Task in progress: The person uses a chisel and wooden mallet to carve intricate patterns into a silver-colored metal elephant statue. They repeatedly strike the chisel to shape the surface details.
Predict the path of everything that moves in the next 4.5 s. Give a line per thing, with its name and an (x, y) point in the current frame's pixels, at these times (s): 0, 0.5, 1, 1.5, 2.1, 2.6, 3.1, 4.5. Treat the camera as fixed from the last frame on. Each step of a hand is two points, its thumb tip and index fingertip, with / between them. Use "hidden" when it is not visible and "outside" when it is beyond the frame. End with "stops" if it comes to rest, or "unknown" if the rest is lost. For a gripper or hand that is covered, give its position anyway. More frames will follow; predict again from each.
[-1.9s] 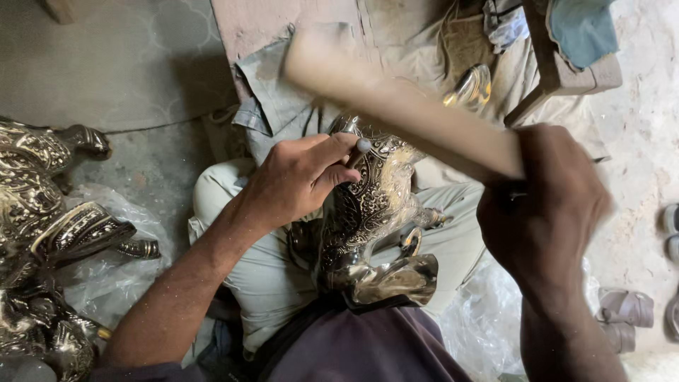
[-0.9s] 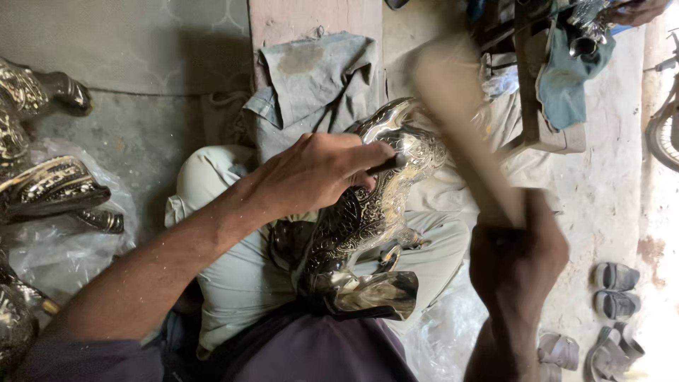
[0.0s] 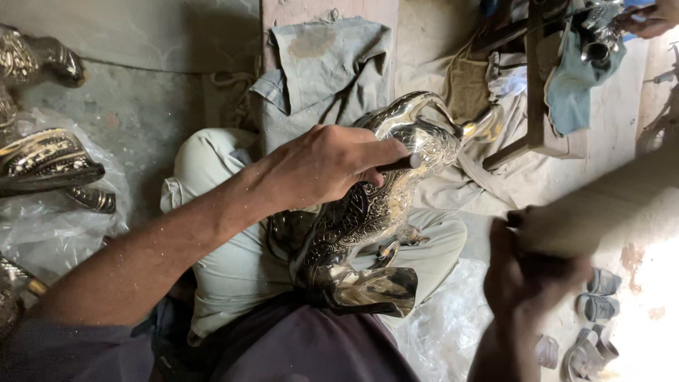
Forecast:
wooden mallet stick: (610, 207) (497, 174) (465, 184) (572, 166) (327, 107) (356, 123) (335, 126) (342, 146)
small metal chisel: (399, 163) (399, 164) (387, 173) (336, 129) (320, 150) (329, 156) (327, 172) hidden
left hand: (379, 166)/(409, 155) (375, 168)/(414, 152) (383, 162)/(409, 156) (352, 145)/(344, 128) (348, 158)/(333, 162) (346, 157)/(336, 158) (353, 159)/(343, 158) (364, 173)/(355, 160)
right hand: (497, 215)/(516, 213) (497, 221)/(520, 214) (504, 217)/(515, 216) (495, 233)/(528, 221) (464, 110)/(442, 98) (401, 90)/(426, 96) (445, 106)/(445, 102) (416, 118)/(419, 123)

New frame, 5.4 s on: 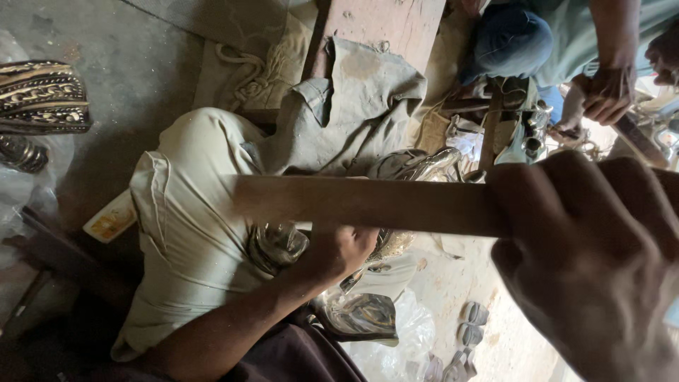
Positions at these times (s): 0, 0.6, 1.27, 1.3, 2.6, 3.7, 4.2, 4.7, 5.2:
wooden mallet stick: (424, 207) (445, 209) (518, 191) (521, 194) (463, 210) (512, 189) (492, 169) (484, 202) (473, 204)
small metal chisel: hidden hidden (428, 192) (434, 194) (442, 216) (433, 192) (393, 190) (399, 198) (402, 203)
left hand: (379, 214)/(372, 195) (390, 216)/(378, 207) (428, 213)/(432, 187) (430, 216)/(438, 186) (437, 231)/(465, 198) (437, 215)/(435, 200) (404, 209)/(396, 195) (409, 215)/(401, 193) (413, 218)/(404, 201)
right hand: (496, 194)/(502, 197) (491, 201)/(522, 203) (499, 261)/(520, 265) (495, 259)/(516, 264) (504, 249)/(513, 249) (486, 279)/(505, 264) (529, 214)/(539, 203) (522, 216)/(522, 202) (517, 233)/(518, 220)

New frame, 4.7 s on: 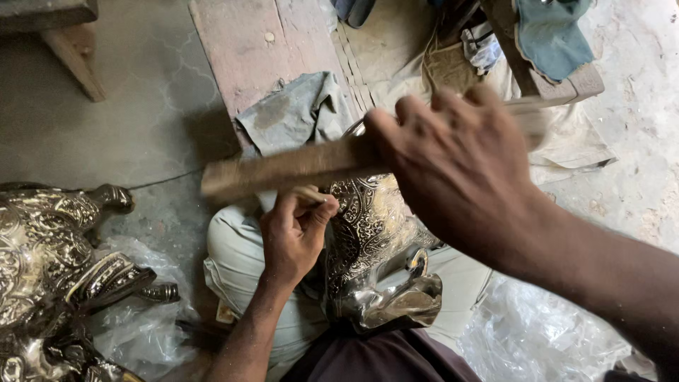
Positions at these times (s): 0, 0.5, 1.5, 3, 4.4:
wooden mallet stick: (350, 157) (368, 157) (370, 162) (371, 176) (373, 173)
small metal chisel: (313, 195) (317, 198) (326, 199) (335, 203) (333, 195)
left hand: (331, 201)/(317, 189) (335, 202)/(322, 194) (340, 205)/(330, 197) (343, 211)/(335, 190) (344, 203)/(335, 182)
right hand: (406, 136)/(391, 127) (438, 147)/(422, 137) (450, 151)/(432, 140) (451, 184)/(441, 171) (448, 205)/(473, 192)

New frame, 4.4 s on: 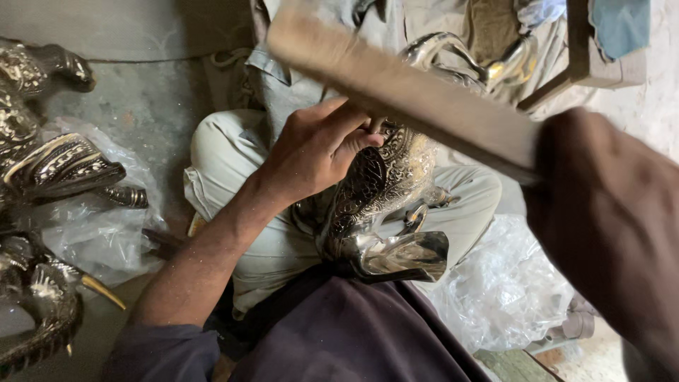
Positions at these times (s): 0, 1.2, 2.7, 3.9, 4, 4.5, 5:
wooden mallet stick: (435, 106) (565, 63) (523, 25) (506, 176) (479, 198) (473, 217) (472, 208)
small metal chisel: (375, 124) (354, 111) (354, 114) hidden hidden hidden hidden
left hand: (383, 137)/(385, 107) (373, 129)/(362, 112) (365, 137)/(354, 113) (389, 198)/(387, 182) (402, 198)/(401, 182) (386, 199)/(382, 185) (360, 196)/(354, 186)
right hand: (520, 162)/(560, 152) (494, 168)/(552, 134) (515, 79)/(511, 65) (469, 237)/(478, 227) (447, 239)/(452, 229) (447, 256)/(453, 249) (445, 251)/(450, 245)

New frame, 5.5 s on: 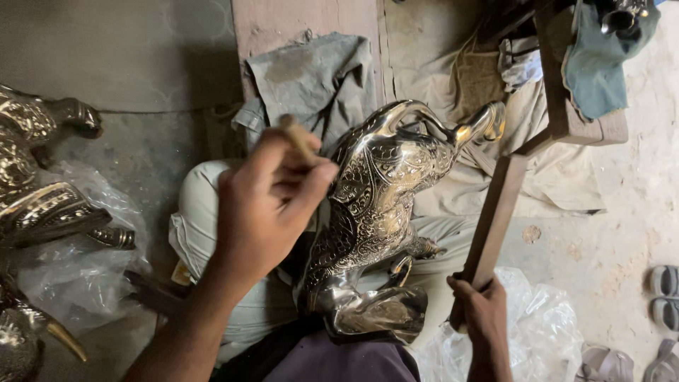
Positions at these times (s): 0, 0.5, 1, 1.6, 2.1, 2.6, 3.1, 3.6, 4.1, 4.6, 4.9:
wooden mallet stick: (491, 233) (519, 71) (410, 56) (423, 16) (405, 55) (412, 104) (419, 122) (412, 132) (429, 92) (444, 147) (457, 160)
small metal chisel: (301, 143) (366, 136) (365, 137) (366, 139) (367, 143) (371, 147) (371, 151) (371, 155) (371, 153) (379, 157) (362, 146)
left hand: (334, 157)/(320, 143) (380, 167)/(368, 126) (379, 168)/(364, 144) (382, 168)/(363, 146) (382, 173)/(368, 152) (381, 175)/(370, 155) (379, 178)/(376, 153) (378, 180)/(373, 153) (375, 179)/(374, 147) (380, 179)/(376, 157) (368, 167)/(362, 155)
right hand: (451, 278)/(459, 276) (506, 175)/(542, 143) (519, 102)/(512, 96) (530, 110)/(539, 99) (514, 128)/(501, 122) (510, 156)/(509, 138) (511, 158)/(508, 145) (499, 179)/(508, 156) (507, 183)/(513, 167) (523, 200)/(531, 177) (512, 198)/(527, 187)

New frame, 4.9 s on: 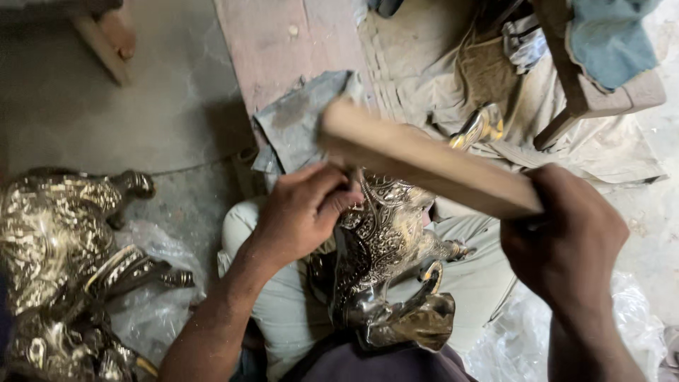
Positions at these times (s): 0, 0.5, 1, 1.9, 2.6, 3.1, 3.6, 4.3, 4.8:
wooden mallet stick: (446, 172) (494, 107) (473, 140) (570, 134) (561, 138) (467, 154) (361, 152) (309, 159) (355, 173)
small metal chisel: (351, 178) (361, 181) (366, 185) (368, 187) (376, 185) (303, 176) (304, 193) (308, 183) (312, 185)
left hand: (360, 196)/(352, 185) (367, 204)/(366, 172) (365, 207)/(365, 180) (357, 208)/(368, 176) (367, 207)/(378, 174) (323, 191)/(313, 183) (323, 193)/(311, 189) (324, 189)/(314, 179) (328, 190)/(318, 185)
right hand: (508, 200)/(520, 189) (485, 187)/(501, 159) (495, 194)/(505, 163) (478, 209)/(492, 195) (480, 216)/(496, 212) (480, 219)/(504, 190) (452, 161)/(405, 98) (390, 153)/(360, 127) (412, 188)/(366, 144)

